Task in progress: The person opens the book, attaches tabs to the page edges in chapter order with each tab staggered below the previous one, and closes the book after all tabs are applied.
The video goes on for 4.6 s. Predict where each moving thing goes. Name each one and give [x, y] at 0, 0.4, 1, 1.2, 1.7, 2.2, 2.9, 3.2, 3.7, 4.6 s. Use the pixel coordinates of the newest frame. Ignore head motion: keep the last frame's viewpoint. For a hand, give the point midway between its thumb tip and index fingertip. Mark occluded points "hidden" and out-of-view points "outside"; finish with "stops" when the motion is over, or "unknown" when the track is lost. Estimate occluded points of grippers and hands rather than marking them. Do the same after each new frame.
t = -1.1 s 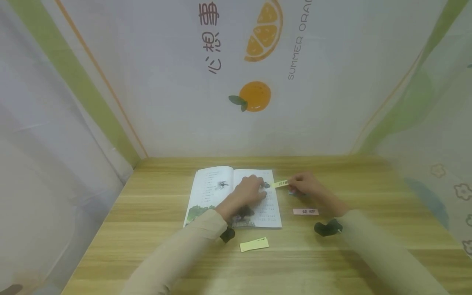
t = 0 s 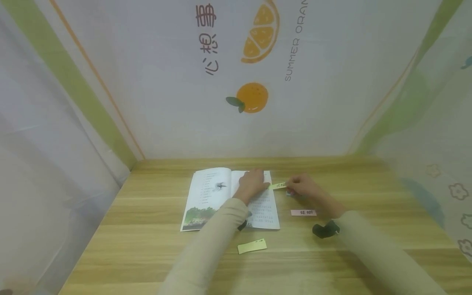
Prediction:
yellow labeled sticky tab: [278, 186] [279, 186] [280, 183] [280, 183] [280, 183] [280, 183] [280, 183] [279, 180] [279, 176] [199, 168]
left hand: [263, 184] [262, 185] [254, 202] [245, 212] [232, 221] [233, 218] [241, 218] [245, 218] [243, 210] [202, 188]
right hand: [283, 187] [283, 187] [288, 187] [279, 197] [263, 224] [267, 225] [263, 215] [263, 211] [265, 205] [264, 213]

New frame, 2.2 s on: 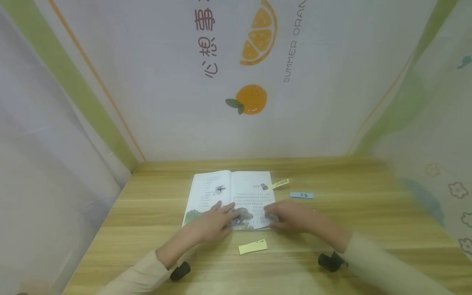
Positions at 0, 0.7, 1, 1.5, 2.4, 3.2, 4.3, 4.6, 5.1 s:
yellow labeled sticky tab: [280, 184] [279, 183] [279, 181] [279, 177] [199, 169] [184, 190] stops
left hand: [233, 219] [241, 219] [245, 219] [243, 211] [203, 189] [237, 211] [253, 217] [250, 211] [225, 181]
right hand: [267, 225] [263, 215] [263, 212] [265, 206] [264, 214] [260, 223] [262, 220] [263, 205] [279, 195]

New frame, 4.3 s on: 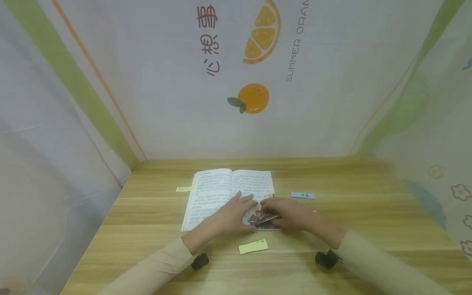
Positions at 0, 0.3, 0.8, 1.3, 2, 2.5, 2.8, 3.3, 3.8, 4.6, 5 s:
left hand: [254, 217] [251, 210] [226, 180] [206, 176] [234, 205] [239, 210] unknown
right hand: [262, 220] [264, 205] [280, 195] [269, 210] [258, 223] [260, 224] [261, 223] [264, 219] [263, 212] [276, 190] [274, 203]

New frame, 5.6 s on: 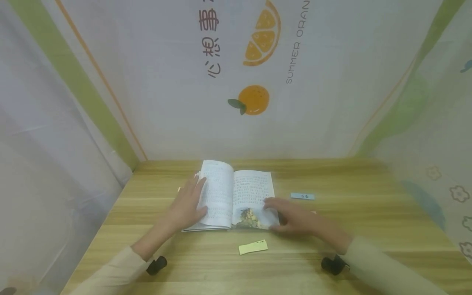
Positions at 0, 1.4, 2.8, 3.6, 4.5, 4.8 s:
left hand: [202, 192] [236, 210] [247, 214] [213, 185] [224, 203] [238, 209]
right hand: [264, 219] [265, 219] [261, 211] [279, 195] [259, 220] [259, 224]

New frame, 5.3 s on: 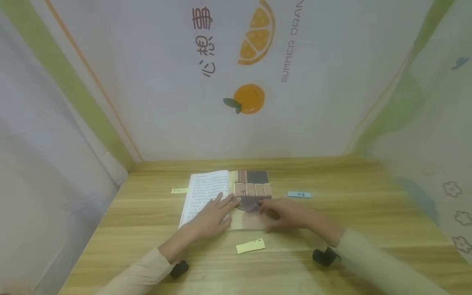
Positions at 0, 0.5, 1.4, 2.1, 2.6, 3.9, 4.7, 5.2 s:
left hand: [233, 209] [234, 209] [245, 213] [226, 199] [201, 182] [237, 212] unknown
right hand: [259, 223] [260, 221] [257, 211] [276, 194] [271, 204] [258, 223] stops

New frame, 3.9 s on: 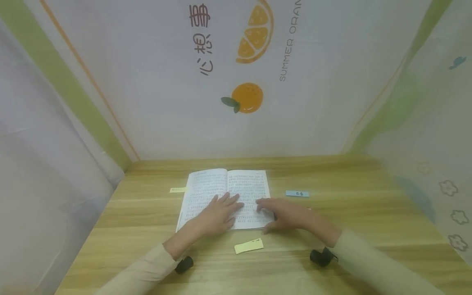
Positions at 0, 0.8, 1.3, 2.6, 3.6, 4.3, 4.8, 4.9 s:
right hand: [256, 223] [259, 225] [259, 222] [257, 204] [264, 205] [249, 221] [249, 223] unknown

